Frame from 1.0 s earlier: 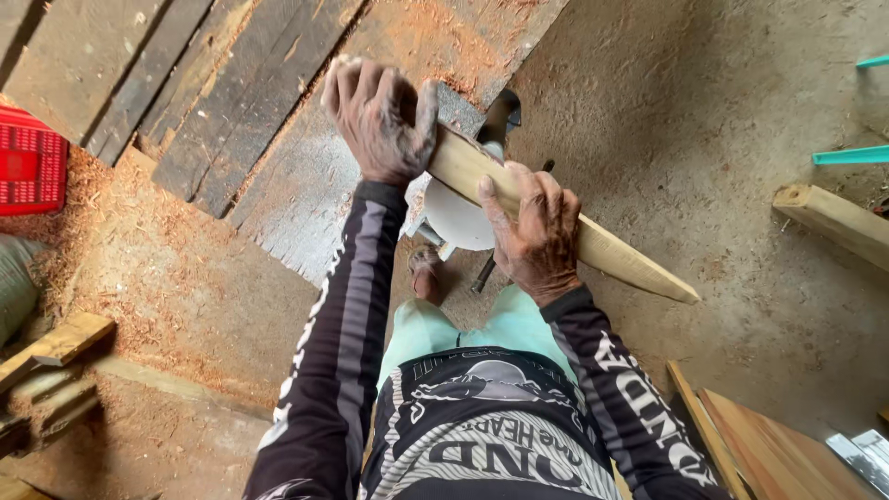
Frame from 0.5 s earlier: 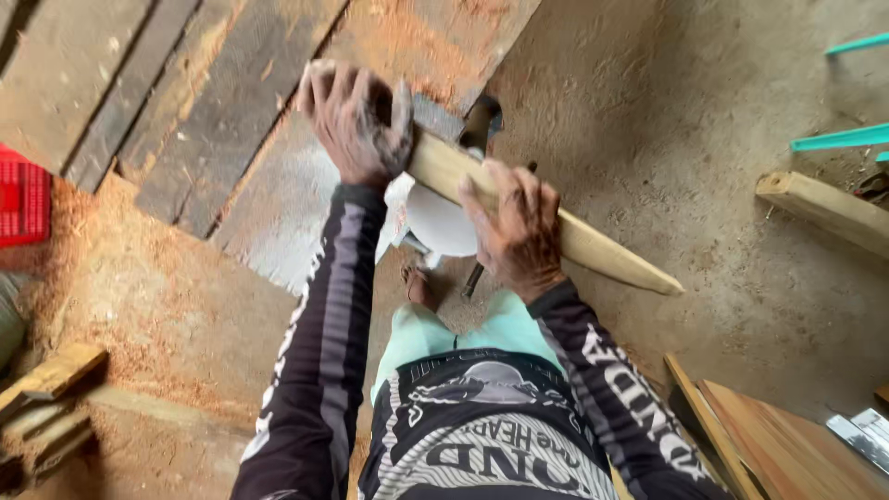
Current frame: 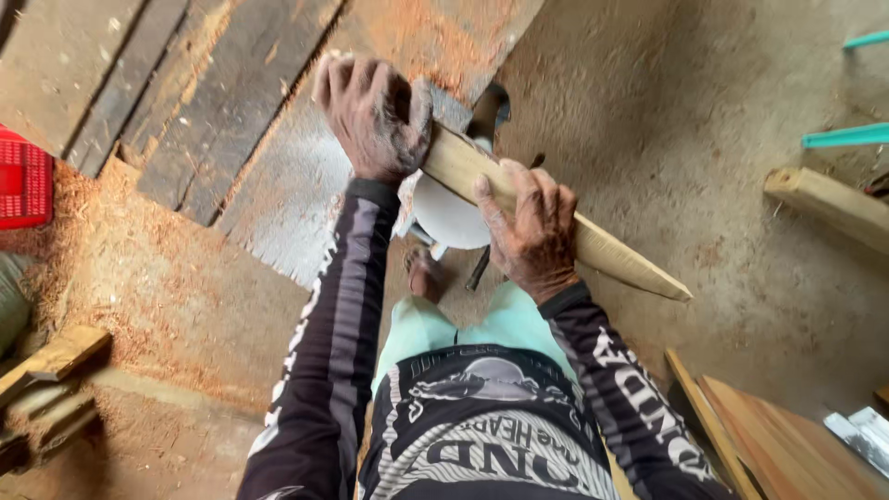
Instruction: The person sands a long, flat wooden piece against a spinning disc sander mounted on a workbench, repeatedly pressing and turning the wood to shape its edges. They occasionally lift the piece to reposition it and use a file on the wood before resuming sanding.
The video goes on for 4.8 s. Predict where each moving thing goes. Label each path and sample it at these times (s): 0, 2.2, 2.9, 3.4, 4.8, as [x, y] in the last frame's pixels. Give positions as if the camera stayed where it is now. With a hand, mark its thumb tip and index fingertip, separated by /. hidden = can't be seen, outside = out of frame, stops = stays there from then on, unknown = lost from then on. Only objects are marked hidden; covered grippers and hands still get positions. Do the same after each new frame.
long tapered wooden sanding stick: [497, 187] [525, 82] [474, 117] [513, 133] [565, 130]
left hand: [422, 84]/[395, 87] [386, 15]/outside [413, 117]/[427, 99] [306, 195]/[196, 230] [413, 201]/[399, 222]
right hand: [504, 214]/[488, 186] [505, 111]/[498, 59] [528, 99]/[493, 113] [549, 143]/[505, 128] [549, 167]/[500, 189]

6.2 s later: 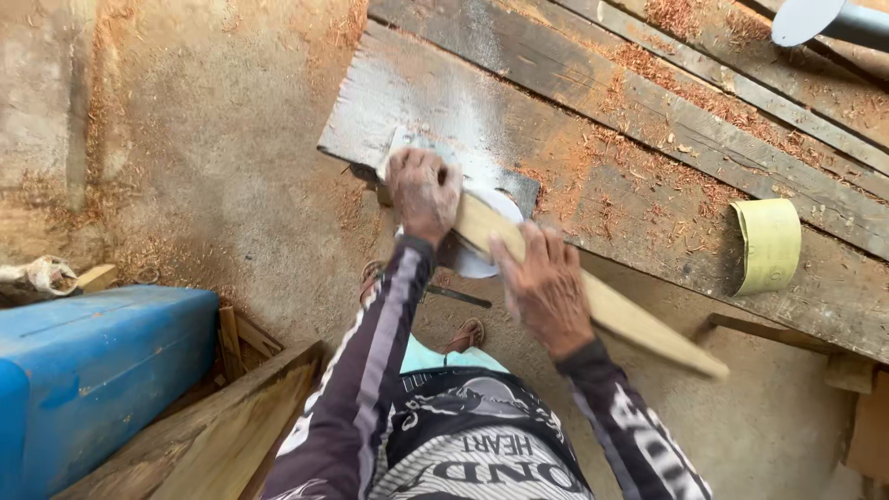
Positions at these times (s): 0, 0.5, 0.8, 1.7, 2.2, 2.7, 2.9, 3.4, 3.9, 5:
long tapered wooden sanding stick: [545, 264] [548, 276] [547, 246] [547, 263] [544, 306] [537, 300] [529, 272] [529, 275] [536, 273] [546, 257]
left hand: [458, 169]/[444, 175] [467, 178]/[452, 185] [471, 150]/[454, 160] [470, 177]/[459, 183] [465, 191]/[449, 201] [451, 181]/[438, 191] [450, 165]/[435, 176] [455, 172]/[441, 181] [466, 167]/[454, 170] [466, 148]/[452, 158]
right hand: [516, 279]/[498, 242] [522, 287]/[504, 250] [524, 261]/[508, 227] [522, 282]/[507, 244] [510, 293]/[500, 266] [499, 274]/[497, 249] [494, 260]/[491, 233] [492, 258]/[489, 230] [497, 248]/[489, 223] [512, 266]/[502, 223]

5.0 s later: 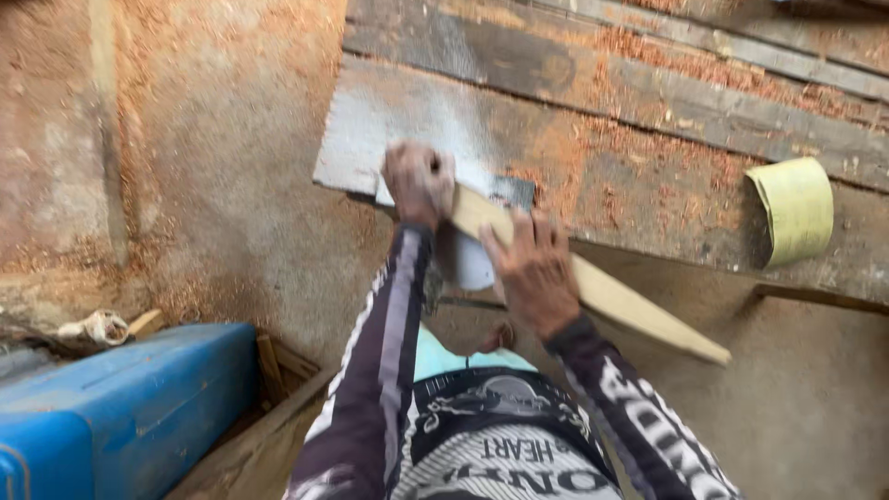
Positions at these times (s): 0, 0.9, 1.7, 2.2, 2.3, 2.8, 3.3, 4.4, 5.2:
long tapered wooden sanding stick: [545, 260] [558, 298] [540, 284] [520, 279] [538, 324] [539, 320] [535, 297] [553, 317] [539, 260]
left hand: [451, 161]/[440, 173] [469, 198]/[454, 208] [446, 184]/[433, 200] [435, 175]/[421, 193] [451, 209]/[437, 228] [452, 207]/[438, 221] [451, 191]/[436, 203] [470, 201]/[457, 211] [454, 155]/[440, 172]
right hand: [509, 274]/[492, 233] [522, 299]/[505, 266] [505, 291]/[484, 259] [489, 284]/[472, 252] [499, 320]/[484, 287] [505, 316]/[486, 280] [505, 296]/[489, 266] [515, 310]/[504, 276] [506, 260]/[494, 228]

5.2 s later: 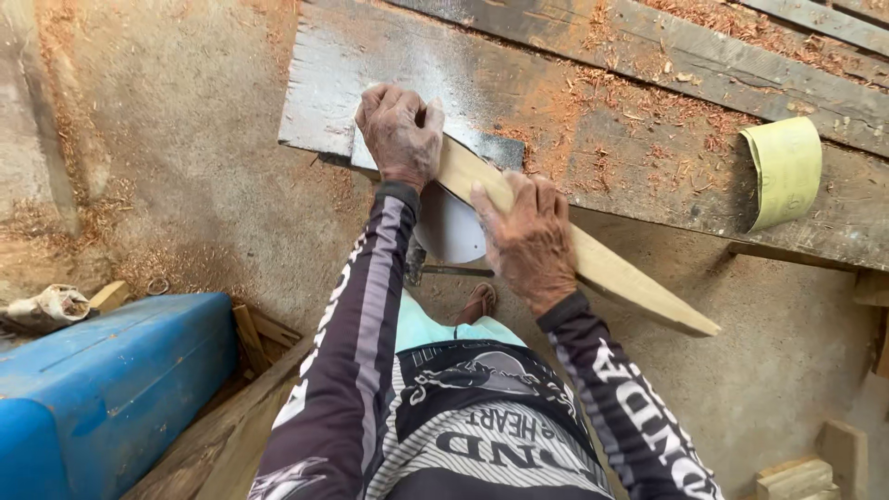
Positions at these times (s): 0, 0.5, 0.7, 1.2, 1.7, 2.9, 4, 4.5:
long tapered wooden sanding stick: [528, 225] [515, 223] [536, 291] [534, 281] [531, 271] [526, 289] [524, 238] [532, 242]
left hand: [436, 109]/[421, 127] [422, 111]/[408, 127] [436, 173]/[422, 189] [436, 169]/[422, 188] [439, 159]/[427, 173] [420, 179]/[409, 194] [434, 138]/[419, 153] [442, 139]/[427, 152]
right hand: [494, 226]/[481, 192] [483, 224]/[467, 191] [496, 286]/[480, 252] [502, 287]/[482, 251] [497, 274]/[484, 242] [483, 283]/[463, 251] [492, 254]/[477, 220] [497, 253]/[487, 223]

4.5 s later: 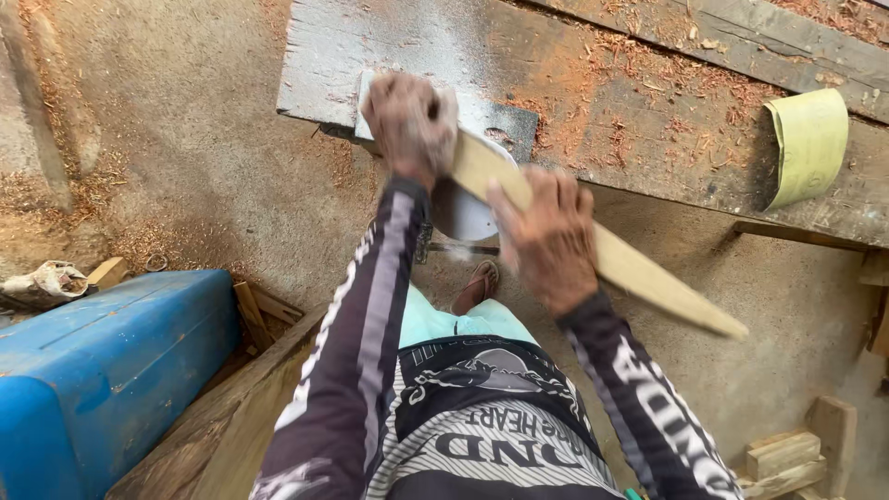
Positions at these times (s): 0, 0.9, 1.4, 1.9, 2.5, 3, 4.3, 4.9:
long tapered wooden sanding stick: [545, 219] [560, 276] [559, 275] [560, 268] [549, 186] [671, 230] [377, 221] [385, 181]
left hand: [451, 109]/[435, 123] [471, 145]/[454, 155] [469, 144]/[454, 148] [469, 131]/[451, 143] [445, 62]/[429, 81] [507, 207]/[492, 149] [334, 262]/[413, 197] [396, 164]/[358, 129]
right hand: [508, 231]/[499, 199] [521, 271]/[513, 239] [517, 266]/[510, 234] [522, 260]/[510, 227] [511, 195]/[494, 160] [647, 226]/[663, 207] [434, 231]/[401, 251] [563, 230]/[537, 230]

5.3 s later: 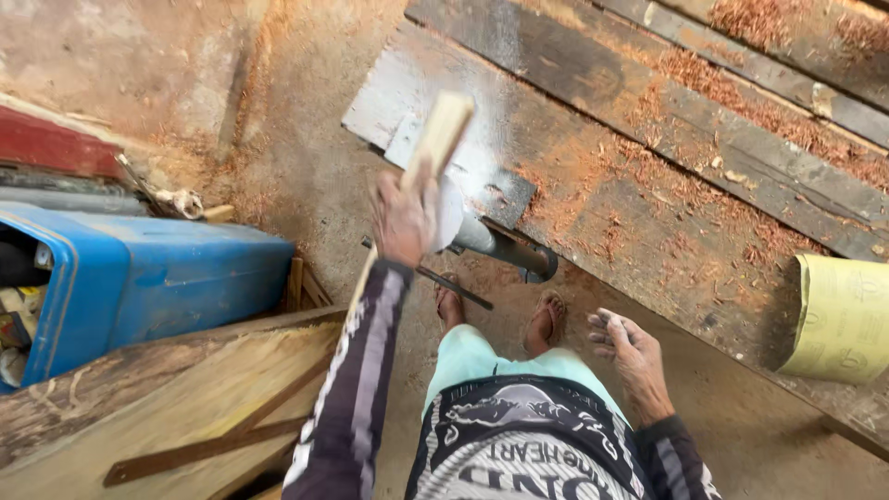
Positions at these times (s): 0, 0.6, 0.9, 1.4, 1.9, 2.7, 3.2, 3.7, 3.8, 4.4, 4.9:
long tapered wooden sanding stick: [400, 222] [397, 216] [392, 208] [404, 221] [406, 269] [402, 258] [399, 273] [396, 227] [398, 215] [401, 271] [387, 257]
left hand: [433, 187]/[424, 153] [433, 189]/[423, 157] [426, 194]/[414, 168] [441, 202]/[432, 173] [448, 217]/[445, 186] [433, 208]/[425, 181] [443, 221]/[436, 188] [440, 205]/[431, 176] [440, 193]/[429, 168] [436, 217]/[433, 190] [425, 217]/[415, 190]
right hand: [611, 318]/[597, 309] [620, 390]/[622, 397] [593, 339]/[595, 337] [591, 331]/[598, 330] [595, 331]/[598, 329] [596, 333]/[598, 332] [584, 323]/[589, 322] [588, 323]/[594, 321] [588, 327]/[595, 323] [593, 331]/[597, 329] [592, 349]/[593, 348]

